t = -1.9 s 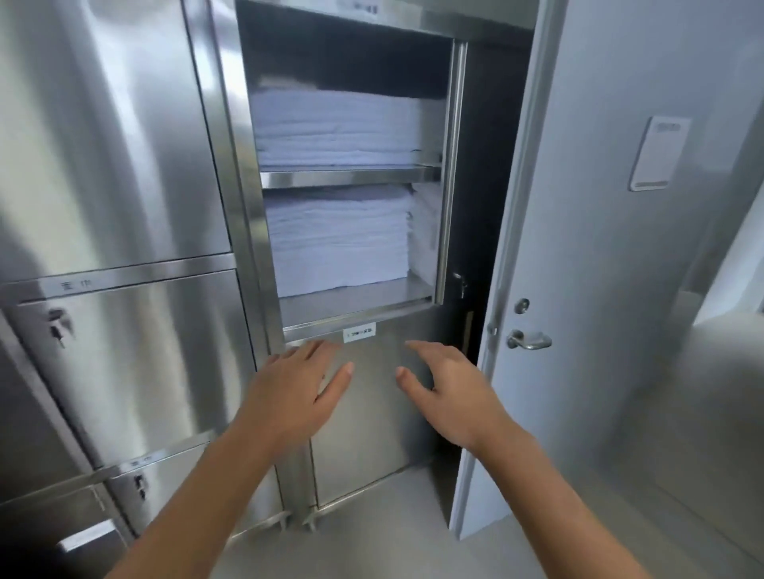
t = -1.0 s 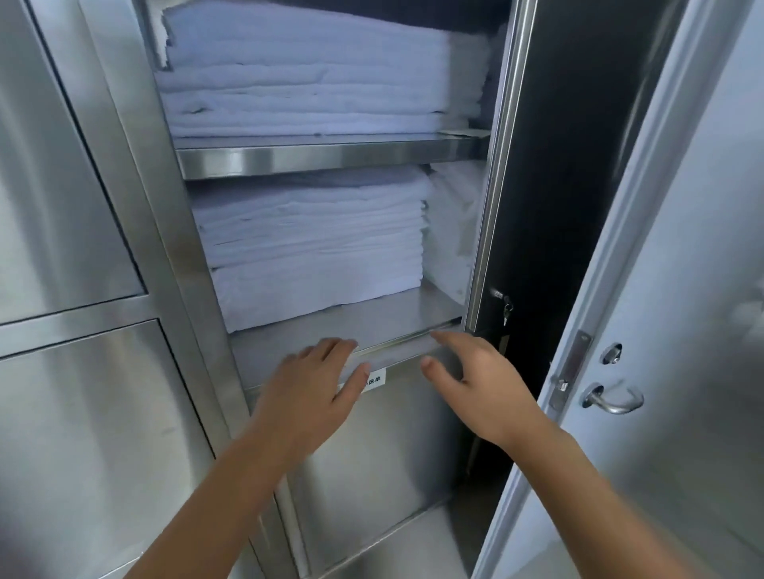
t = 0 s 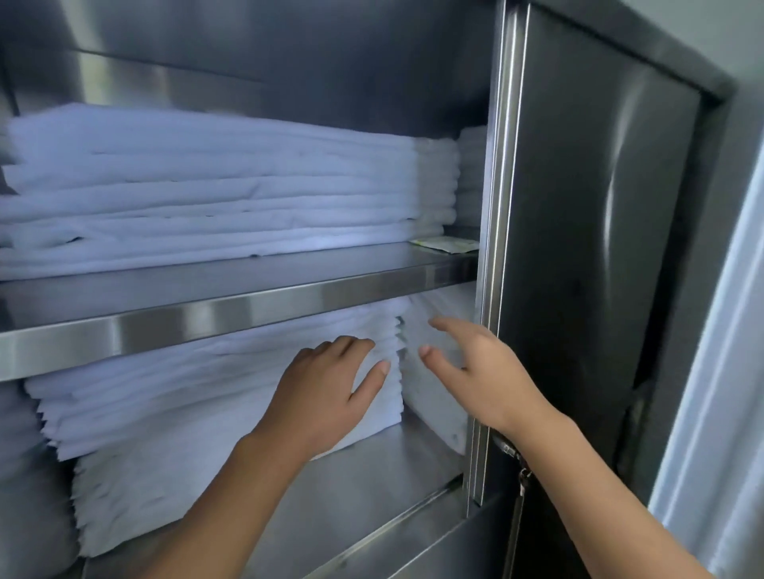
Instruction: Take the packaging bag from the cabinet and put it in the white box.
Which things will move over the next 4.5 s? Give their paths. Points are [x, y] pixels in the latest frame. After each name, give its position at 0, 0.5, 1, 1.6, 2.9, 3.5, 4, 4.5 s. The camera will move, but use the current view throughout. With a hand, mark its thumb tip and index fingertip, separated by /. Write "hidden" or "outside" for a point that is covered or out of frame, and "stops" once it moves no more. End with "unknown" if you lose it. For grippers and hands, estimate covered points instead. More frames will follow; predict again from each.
white and yellow packaging bag: [446, 244] [446, 244] [446, 244] [440, 237] [389, 264] [478, 304] [554, 425] outside
left hand: [382, 362]/[373, 348] [409, 312]/[407, 298] [396, 252]/[393, 243] [380, 218]/[377, 215] [340, 260]/[340, 252] [429, 316]/[423, 309] [490, 412]/[489, 397] outside
right hand: [424, 345]/[430, 316] [440, 298]/[452, 270] [432, 271]/[445, 243] [406, 231]/[437, 232] [410, 275]/[402, 259] [506, 306]/[505, 300] [582, 426]/[582, 426] outside

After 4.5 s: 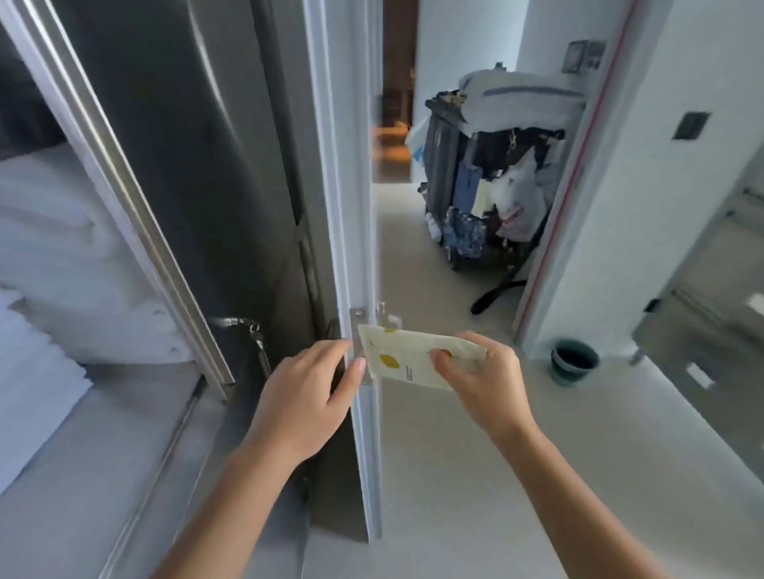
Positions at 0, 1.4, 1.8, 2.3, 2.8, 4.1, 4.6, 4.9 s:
white and yellow packaging bag: [417, 357] outside outside outside outside outside outside outside
left hand: [359, 359]/[354, 347] outside outside outside outside outside outside outside
right hand: [438, 354]/[439, 357] outside outside outside outside outside outside outside

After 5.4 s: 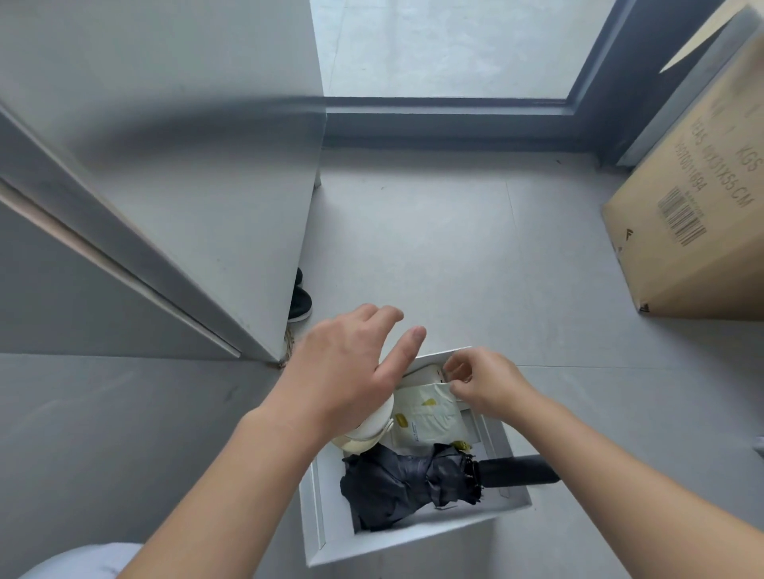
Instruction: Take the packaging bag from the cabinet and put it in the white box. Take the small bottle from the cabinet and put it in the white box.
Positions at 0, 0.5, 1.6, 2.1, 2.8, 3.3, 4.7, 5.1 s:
left hand: [421, 330]/[407, 317] [421, 324]/[408, 316] [413, 286]/[395, 283] [409, 265]/[389, 256] [416, 255]/[381, 247] unknown
right hand: [452, 383]/[444, 377] [456, 394]/[460, 399] [457, 288]/[464, 251] [445, 279]/[460, 230] [470, 265]/[493, 211] unknown

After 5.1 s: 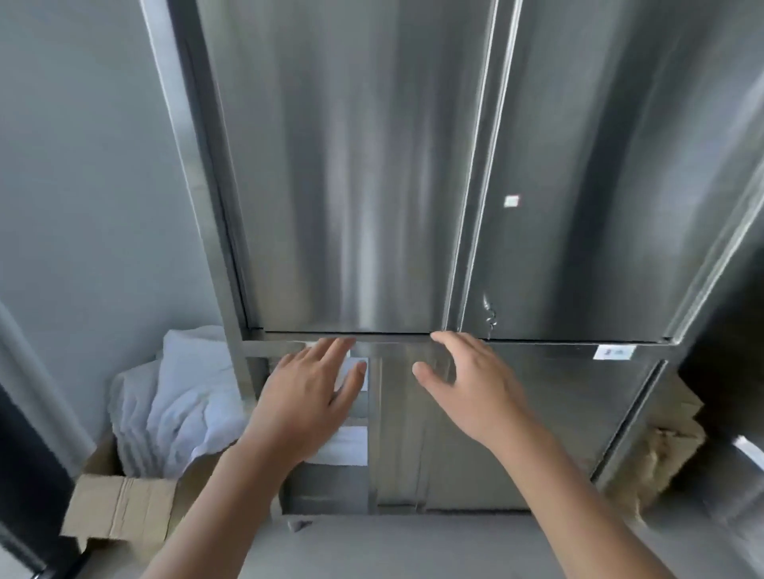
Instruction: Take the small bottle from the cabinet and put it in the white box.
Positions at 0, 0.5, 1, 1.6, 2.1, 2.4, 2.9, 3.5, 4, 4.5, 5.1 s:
left hand: [361, 363]/[353, 340] [746, 432]/[682, 387] outside outside outside unknown
right hand: [419, 359]/[432, 330] outside outside unknown

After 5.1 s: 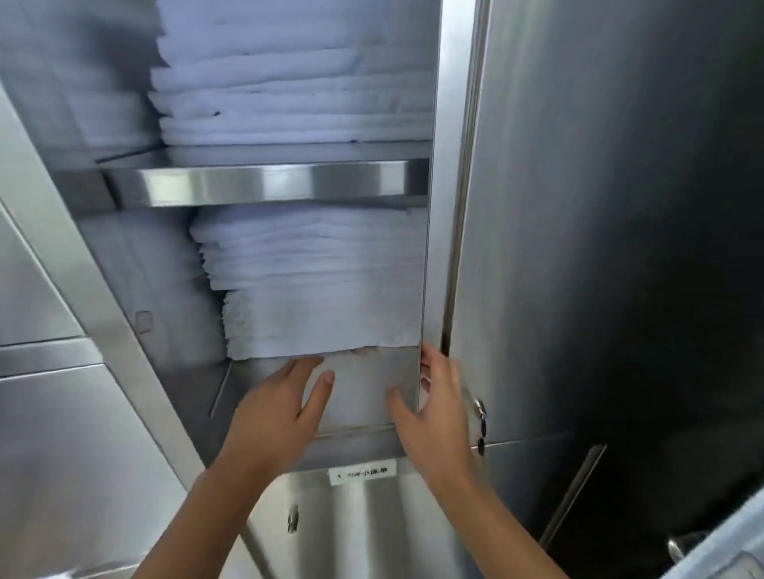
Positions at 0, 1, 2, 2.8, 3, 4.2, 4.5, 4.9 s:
upper steel sliding cabinet door: [585, 215] [359, 222] [375, 350] stops
lower steel sliding cabinet door: [370, 531] [370, 531] [370, 531] [368, 540] [367, 540] [412, 538] [430, 536] [461, 523]
left hand: [327, 375]/[327, 363] [66, 455]/[100, 421] [112, 544]/[137, 516] [250, 529]/[247, 502] [256, 524]/[254, 504] [332, 510]/[328, 495] [367, 507]/[361, 491] [429, 501]/[417, 484]
right hand: [391, 383]/[418, 340] [158, 416]/[172, 368] [201, 527]/[204, 497] [290, 576]/[308, 541] [306, 569]/[323, 535] [419, 540]/[429, 512] [440, 545]/[449, 517] [466, 547]/[476, 517]

